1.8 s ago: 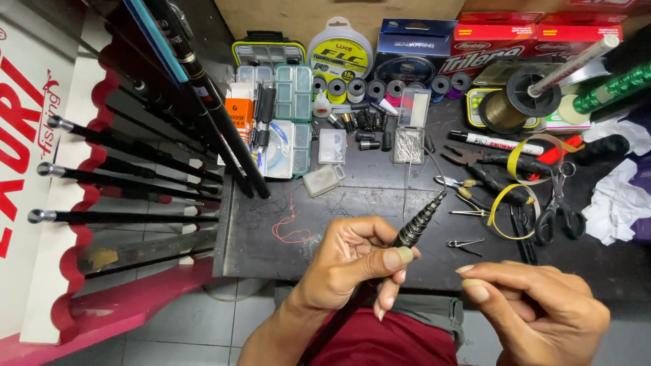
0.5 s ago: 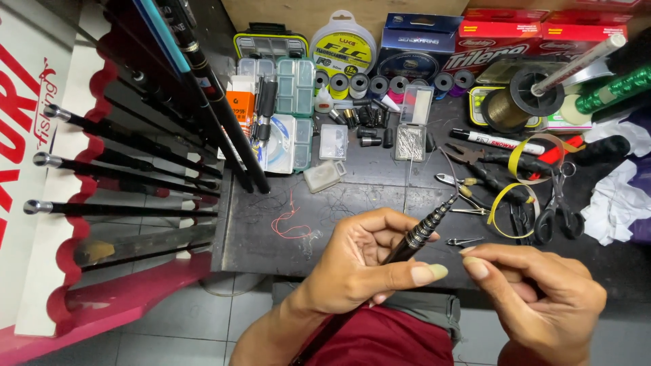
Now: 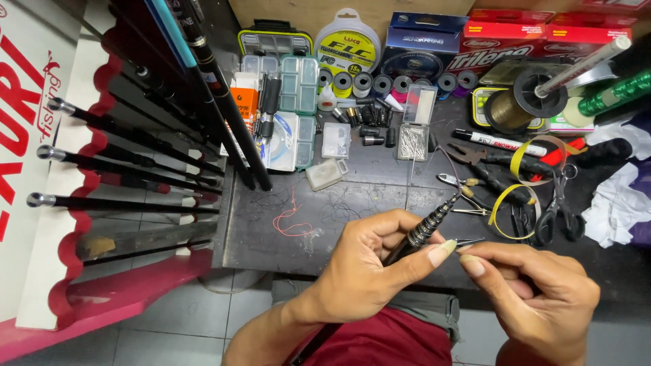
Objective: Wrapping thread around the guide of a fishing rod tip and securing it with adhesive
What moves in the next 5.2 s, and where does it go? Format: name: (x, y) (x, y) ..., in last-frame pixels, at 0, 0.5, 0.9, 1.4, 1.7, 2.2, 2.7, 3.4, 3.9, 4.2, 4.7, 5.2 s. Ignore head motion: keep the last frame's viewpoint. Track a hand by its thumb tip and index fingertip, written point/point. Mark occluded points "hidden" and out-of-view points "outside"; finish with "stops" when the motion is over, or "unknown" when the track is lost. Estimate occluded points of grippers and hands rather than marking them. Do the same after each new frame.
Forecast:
black telescopic fishing rod: (392, 259) (392, 258) (379, 253) (347, 246) (332, 242) (322, 239) (325, 238) (345, 246) (345, 248) (345, 248) (344, 247) (331, 245)
thin metal needle: (410, 183) (410, 183) (410, 183) (412, 171) (382, 173) (361, 169) (374, 194) (409, 263) (399, 257) (403, 258) (425, 245) (421, 162)
left hand: (443, 254)/(441, 244) (440, 248)/(438, 247) (425, 240)/(420, 239) (391, 231)/(386, 232) (374, 227)/(370, 229) (362, 224)/(359, 225) (365, 226)/(363, 227) (390, 231)/(386, 231) (390, 232)/(387, 230) (390, 231)/(387, 231) (389, 232)/(385, 230) (376, 227)/(371, 228)
right hand: (468, 257)/(470, 251) (465, 253)/(467, 248) (465, 190)/(450, 179) (411, 183)/(419, 192) (390, 182)/(390, 182) (368, 171)/(370, 173) (373, 173)/(372, 173) (457, 282)/(463, 272) (448, 273)/(453, 267) (451, 275)/(455, 269) (474, 263)/(475, 255) (429, 170)/(427, 175)

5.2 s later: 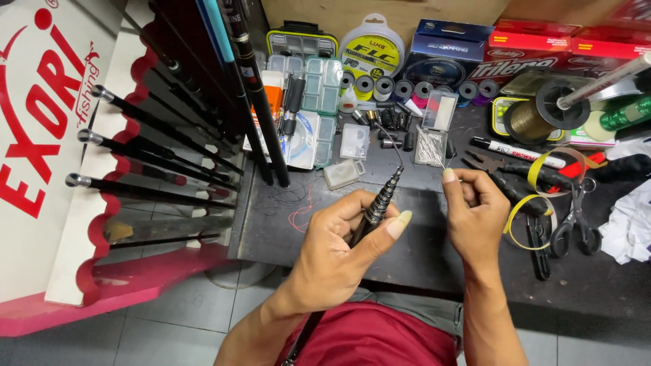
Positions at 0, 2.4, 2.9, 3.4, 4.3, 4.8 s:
black telescopic fishing rod: (357, 238) (406, 245) (402, 244) (408, 242) (419, 269) (420, 258)
thin metal needle: (444, 165) (444, 187) stops
left hand: (402, 223)/(396, 224) (455, 237)/(446, 238) (449, 236)/(441, 236) (454, 236)/(447, 236) (470, 263)/(464, 261) (471, 254)/(462, 253)

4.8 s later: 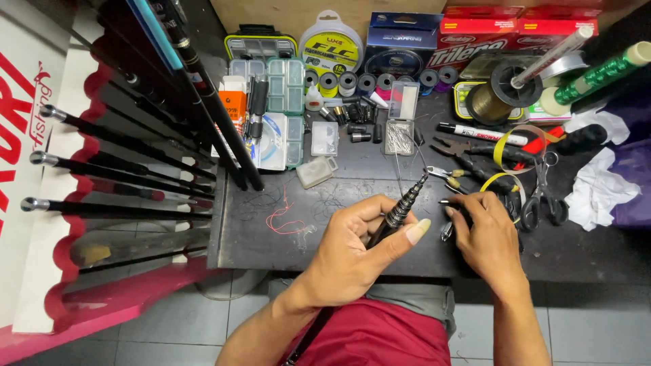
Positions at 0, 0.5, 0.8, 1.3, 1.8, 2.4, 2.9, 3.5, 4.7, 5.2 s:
black telescopic fishing rod: (374, 240) (379, 212) (380, 205) (380, 221) (383, 231) (384, 236) stops
large gold-toned nail clipper: (448, 201) (463, 197) (476, 193) (493, 194) (489, 218) (480, 228) (447, 245) stops
left hand: (420, 231)/(414, 231) (409, 207)/(405, 186) (401, 192)/(403, 181) (418, 221)/(407, 192) (420, 232)/(415, 229) (420, 246)/(418, 244) (420, 254)/(433, 243) (419, 254)/(437, 241) (422, 256)/(441, 239) (426, 255)/(441, 240)
right hand: (451, 212)/(453, 199) (449, 198)/(454, 190) (472, 190)/(471, 190) (501, 202)/(518, 178) (489, 209)/(493, 225) (501, 252)/(485, 229) (447, 272)/(494, 244) (438, 275)/(487, 255) (444, 276)/(487, 255) (447, 272)/(488, 255)

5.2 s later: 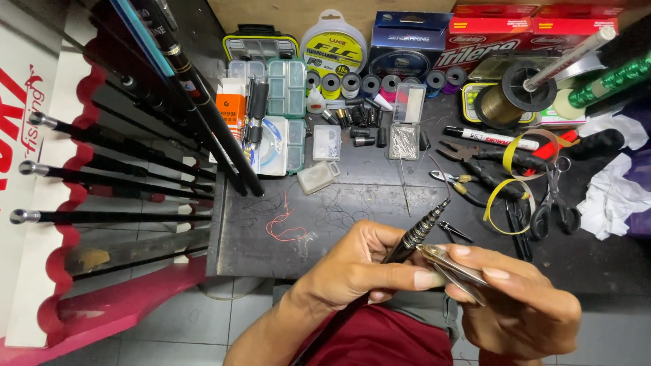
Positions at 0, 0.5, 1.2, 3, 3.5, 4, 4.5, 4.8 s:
black telescopic fishing rod: (388, 262) (384, 260) (378, 248) (300, 266) (300, 253) (317, 243) (329, 228) (323, 230)
large gold-toned nail clipper: (454, 270) (487, 262) (436, 237) (432, 236) (432, 236) (432, 236) (432, 233) (433, 216)
left hand: (432, 280)/(448, 263) (435, 279)/(431, 280) (429, 242)/(428, 240) (337, 206)/(328, 213) (332, 193)/(335, 201) (351, 186)/(353, 194) (361, 175)/(363, 183) (358, 181)/(359, 187)
right hand: (454, 295)/(499, 281) (486, 285)/(538, 261) (429, 237)/(439, 243) (629, 183)/(621, 188) (408, 283)/(406, 283) (470, 231)/(470, 224) (426, 232)/(434, 225) (436, 209)/(436, 210)

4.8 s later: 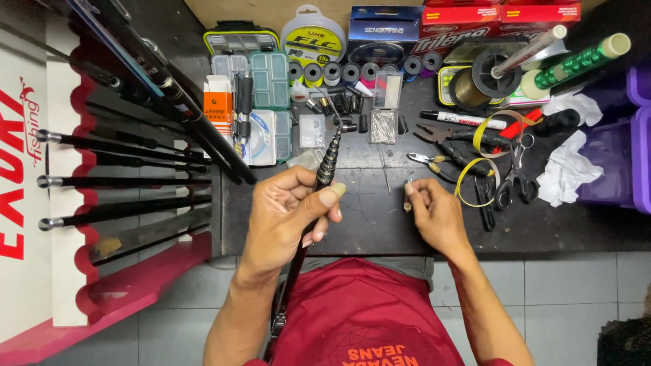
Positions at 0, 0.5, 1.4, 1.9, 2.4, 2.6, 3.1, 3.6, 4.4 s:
black telescopic fishing rod: (307, 232) (317, 244) (366, 239) (391, 220) (393, 234) (396, 231) (413, 233) (420, 239) (411, 242)
large gold-toned nail clipper: (409, 196) (448, 191) (498, 181) (501, 175) (506, 175) (506, 175) (507, 178) (539, 226) (493, 259)
left hand: (333, 192)/(335, 194) (352, 202)/(353, 202) (410, 195)/(406, 204) (406, 169)/(441, 194) (435, 218)/(427, 172) (437, 212)/(418, 176) (417, 193)/(415, 195) (429, 225)/(435, 223) (442, 237)/(445, 232)
right hand: (409, 192)/(410, 192) (465, 185)/(458, 183) (511, 197)/(507, 201) (521, 182)/(519, 190) (525, 183)/(516, 193) (524, 183)/(515, 191) (526, 186)/(522, 196) (562, 259)/(537, 227) (468, 301)/(556, 284)

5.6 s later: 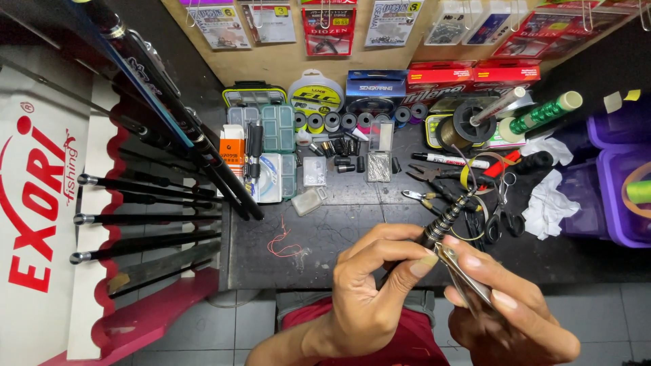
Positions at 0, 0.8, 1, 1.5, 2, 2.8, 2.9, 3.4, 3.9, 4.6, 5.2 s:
black telescopic fishing rod: (399, 266) (386, 250) (373, 236) (362, 251) (338, 266) (284, 267) (281, 268) (282, 269) (283, 268) (290, 270) (306, 274)
thin metal needle: (381, 204) (381, 204) (381, 204) (381, 204) (381, 204) (372, 193) (371, 191) (326, 192) (316, 188) (323, 202) (346, 233)
large gold-toned nail clipper: (463, 274) (461, 230) (454, 238) stops
left hand: (424, 259)/(427, 255) (434, 246)/(410, 250) (408, 215)/(377, 224) (401, 210)/(369, 212) (352, 244)/(354, 239) (291, 238)/(302, 236) (288, 237)/(298, 234) (289, 232)/(300, 232) (289, 229)/(300, 231) (298, 238)/(312, 239) (313, 254)/(326, 252)
right hand: (451, 306)/(494, 287) (449, 235)/(462, 204) (441, 242)/(455, 231) (360, 280)/(356, 280) (331, 286)/(334, 309) (376, 199)/(384, 204) (377, 198)/(384, 205) (341, 200)/(343, 202) (334, 196)/(335, 197) (340, 203)/(342, 205) (376, 245)/(378, 244)

